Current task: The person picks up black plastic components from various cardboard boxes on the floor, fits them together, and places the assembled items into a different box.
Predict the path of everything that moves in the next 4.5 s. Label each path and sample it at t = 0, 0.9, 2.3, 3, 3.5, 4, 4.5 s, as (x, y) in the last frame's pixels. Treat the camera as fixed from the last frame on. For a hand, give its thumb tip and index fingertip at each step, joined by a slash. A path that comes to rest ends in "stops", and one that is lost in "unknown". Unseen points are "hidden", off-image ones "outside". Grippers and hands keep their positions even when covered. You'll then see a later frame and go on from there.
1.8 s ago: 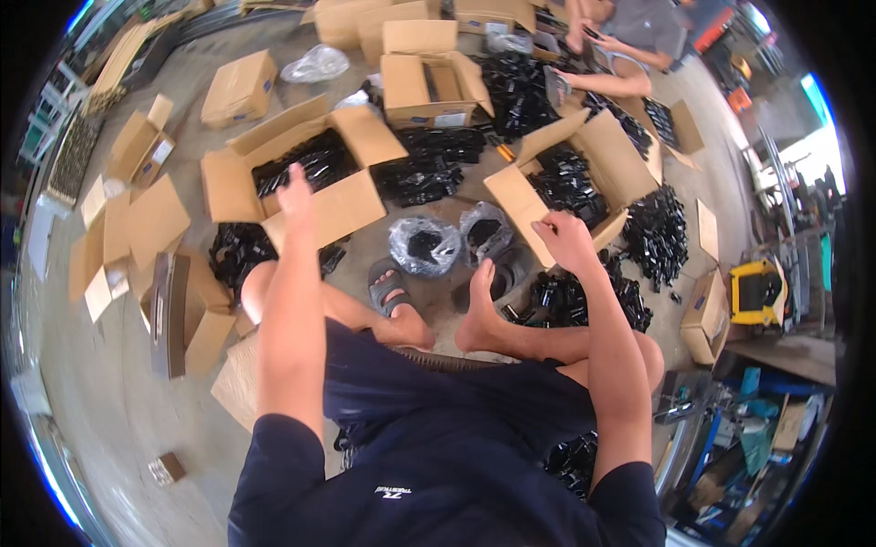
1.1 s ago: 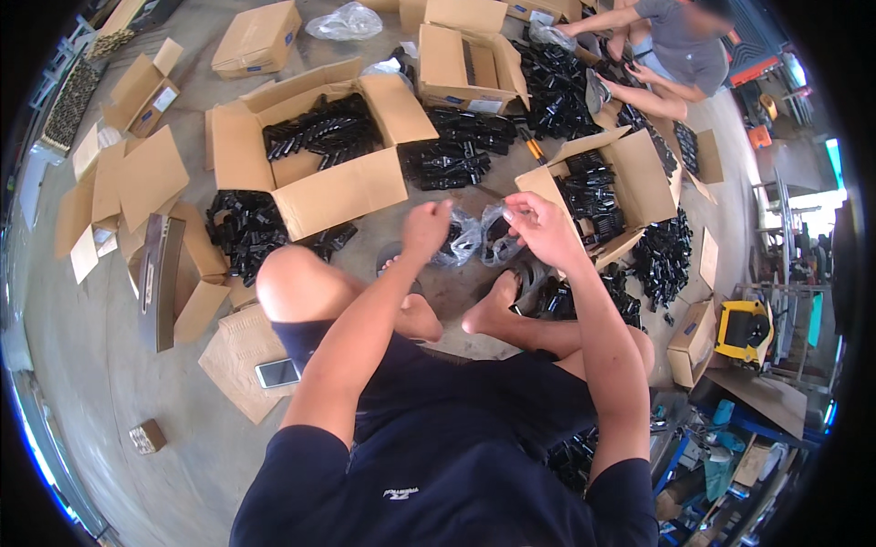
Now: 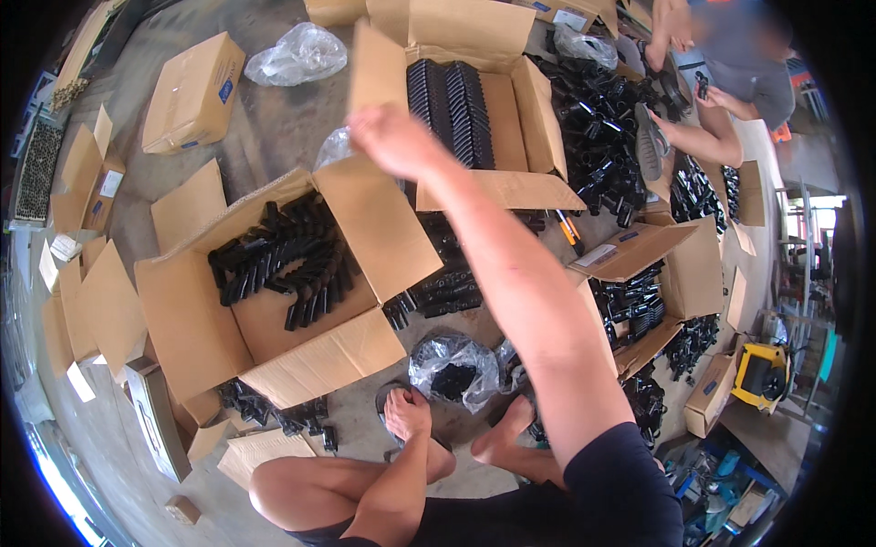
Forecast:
open cardboard box with white label: (465, 116) (494, 124) stops
nested stack of black components: (468, 116) (479, 103) (481, 110) (491, 226) (494, 333) (490, 290) (516, 317)
left hand: (412, 391)/(409, 399) (409, 397)/(408, 403) (408, 399)/(406, 403) (408, 394)/(405, 399) (412, 384)/(408, 392) (407, 385)/(402, 392) (405, 376)/(399, 379)
right hand: (352, 119)/(360, 125) (474, 165)/(466, 123) (476, 163)/(494, 113) (516, 130)/(557, 65) (484, 359)/(518, 295) (484, 321)/(521, 270) (493, 355)/(510, 332)

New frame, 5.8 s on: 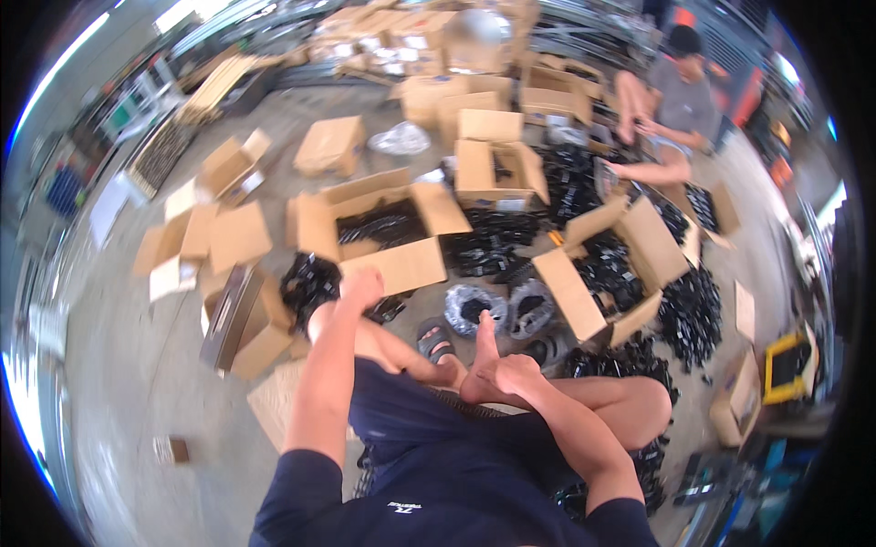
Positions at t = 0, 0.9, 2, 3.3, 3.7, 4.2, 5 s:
left hand: (378, 279)/(376, 282) (302, 275)/(298, 288) (335, 299)/(328, 296) (449, 321)/(454, 302) (434, 363)/(427, 353) (467, 412)/(465, 383) (460, 386)/(464, 381)
right hand: (489, 377)/(500, 377) (443, 408)/(448, 399) (462, 370)/(444, 347) (467, 328)/(469, 322) (474, 324)/(479, 321) (466, 333)/(463, 323) (446, 355)/(444, 340)

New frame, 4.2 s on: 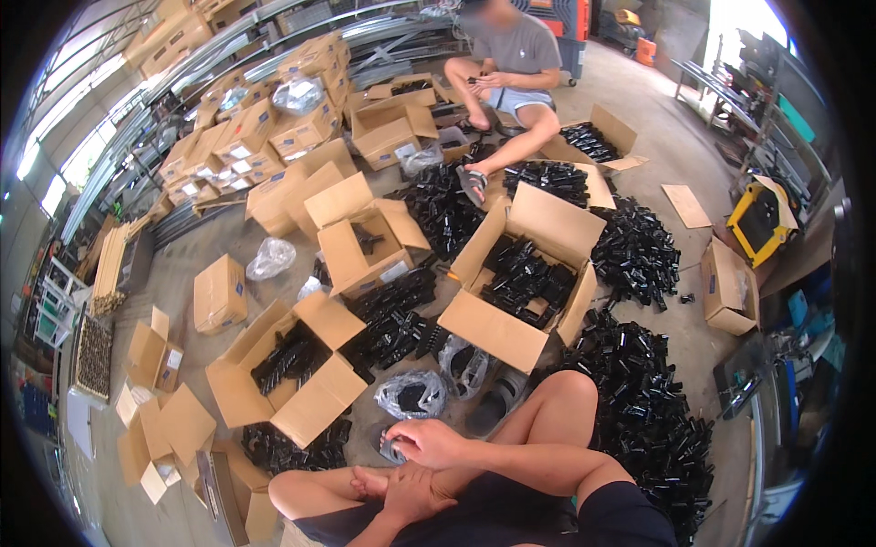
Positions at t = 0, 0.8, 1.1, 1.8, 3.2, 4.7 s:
left hand: (452, 497)/(437, 472) (438, 471)/(440, 463) (443, 468)/(445, 456) (460, 480)/(456, 462) (398, 498)/(414, 473) (439, 507)/(457, 498)
right hand: (399, 446)/(392, 437) (395, 470)/(387, 456) (398, 467)/(391, 453) (394, 473)/(389, 458) (401, 468)/(397, 453) (402, 464)/(399, 453)

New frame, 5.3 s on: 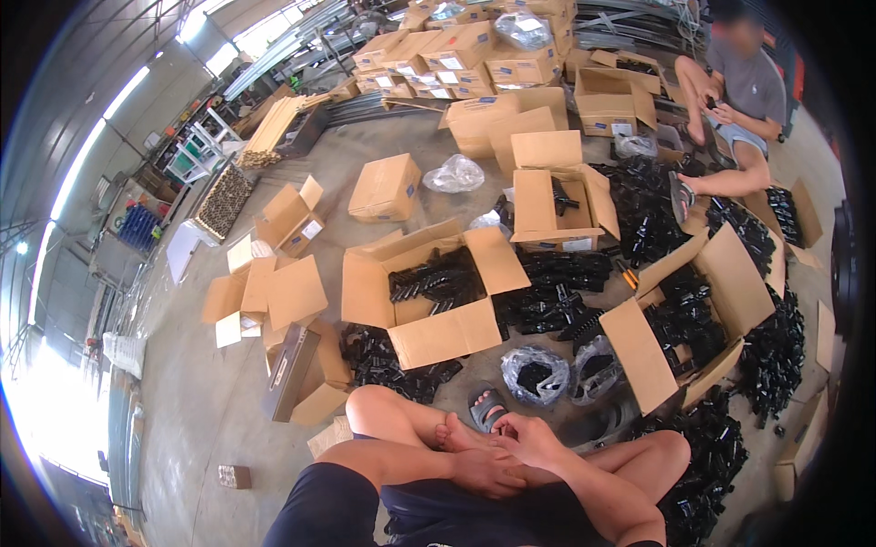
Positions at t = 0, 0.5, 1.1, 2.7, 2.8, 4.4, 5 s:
left hand: (496, 497)/(515, 491) (497, 500)/(514, 498) (501, 491)/(528, 485) (389, 318)/(384, 303) (372, 302)/(370, 293) (514, 463)/(515, 458) (517, 460)/(518, 464)
right hand: (495, 441)/(499, 430) (500, 444)/(501, 429) (509, 444)/(506, 438) (633, 333)/(624, 335) (646, 331)/(634, 333) (474, 442)/(478, 426) (471, 438)/(455, 438)

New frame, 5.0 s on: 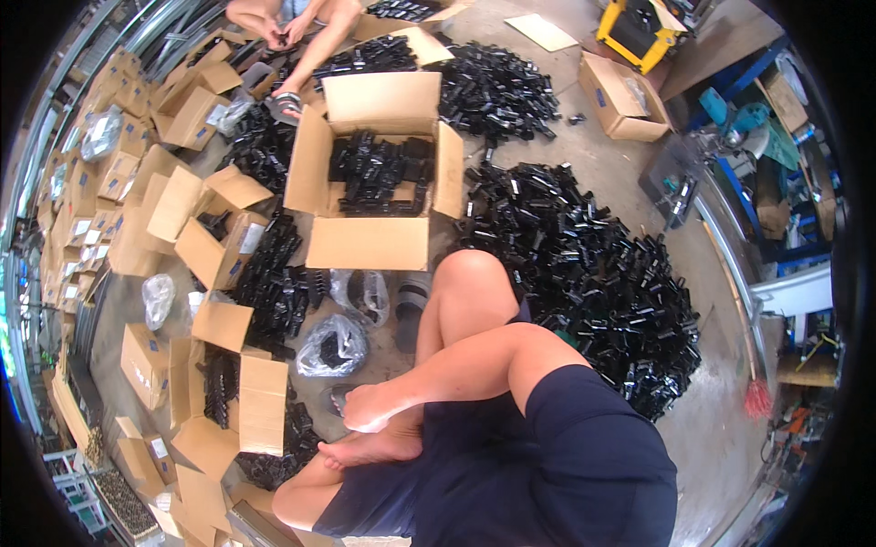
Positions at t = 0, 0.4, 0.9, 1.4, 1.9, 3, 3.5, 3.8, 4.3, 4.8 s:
black component half: hidden hidden hidden hidden hidden hidden hidden hidden (237, 403) (199, 396)
left hand: (384, 424)/(391, 422) (222, 497)/(232, 491) (326, 423)/(330, 419) (381, 414)/(372, 412) (383, 401)/(382, 400) (304, 343)/(301, 344) (264, 347)/(262, 349) (237, 399)/(237, 402) (233, 405)/(234, 403) (202, 389)/(200, 392)
right hand: (344, 452)/(346, 460) (371, 430)/(373, 423) (374, 431)/(372, 429) (373, 429)/(370, 429) (373, 423)/(370, 426) (366, 408)/(366, 402) (323, 332)/(330, 330) (334, 286)/(332, 272) (339, 290)/(335, 279) (344, 300)/(335, 288)

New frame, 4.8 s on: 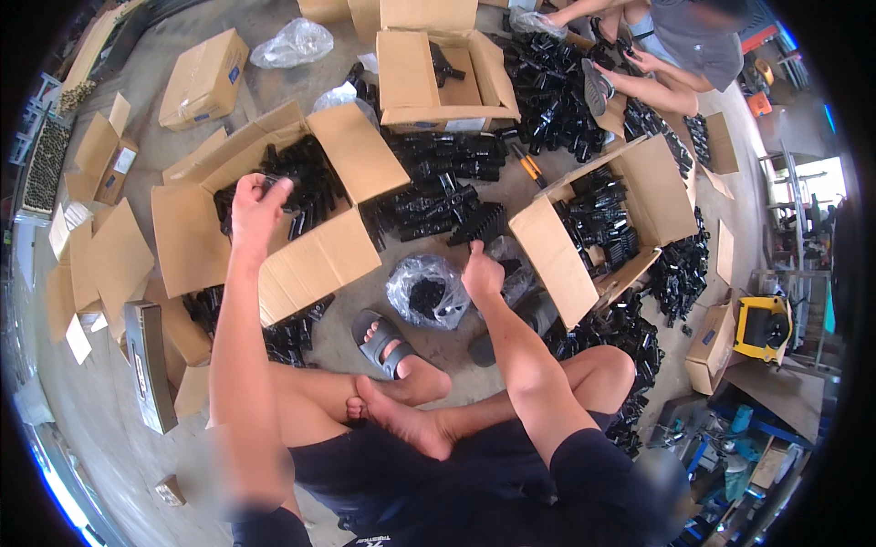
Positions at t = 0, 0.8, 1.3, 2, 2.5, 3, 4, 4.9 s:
black component half: (270, 186) (392, 293) (446, 317) (491, 338) (495, 327) (506, 327) (508, 315) (497, 299)
black component half: hidden (482, 236) (473, 324) (515, 343) (514, 309) (520, 307) (513, 302) (501, 292)
left hand: (284, 186)/(274, 182) (382, 261)/(395, 268) (441, 293)/(440, 299) (506, 333)/(503, 326) (490, 320)/(496, 309) (502, 325)/(502, 289) (500, 320)/(503, 296) (493, 322)/(486, 293)
right hand: (472, 263)/(477, 248) (476, 242)/(485, 238) (501, 328)/(506, 321) (526, 353)/(538, 346) (533, 321)/(542, 286) (539, 301)/(522, 287) (539, 307)/(524, 292) (551, 278)/(530, 260)

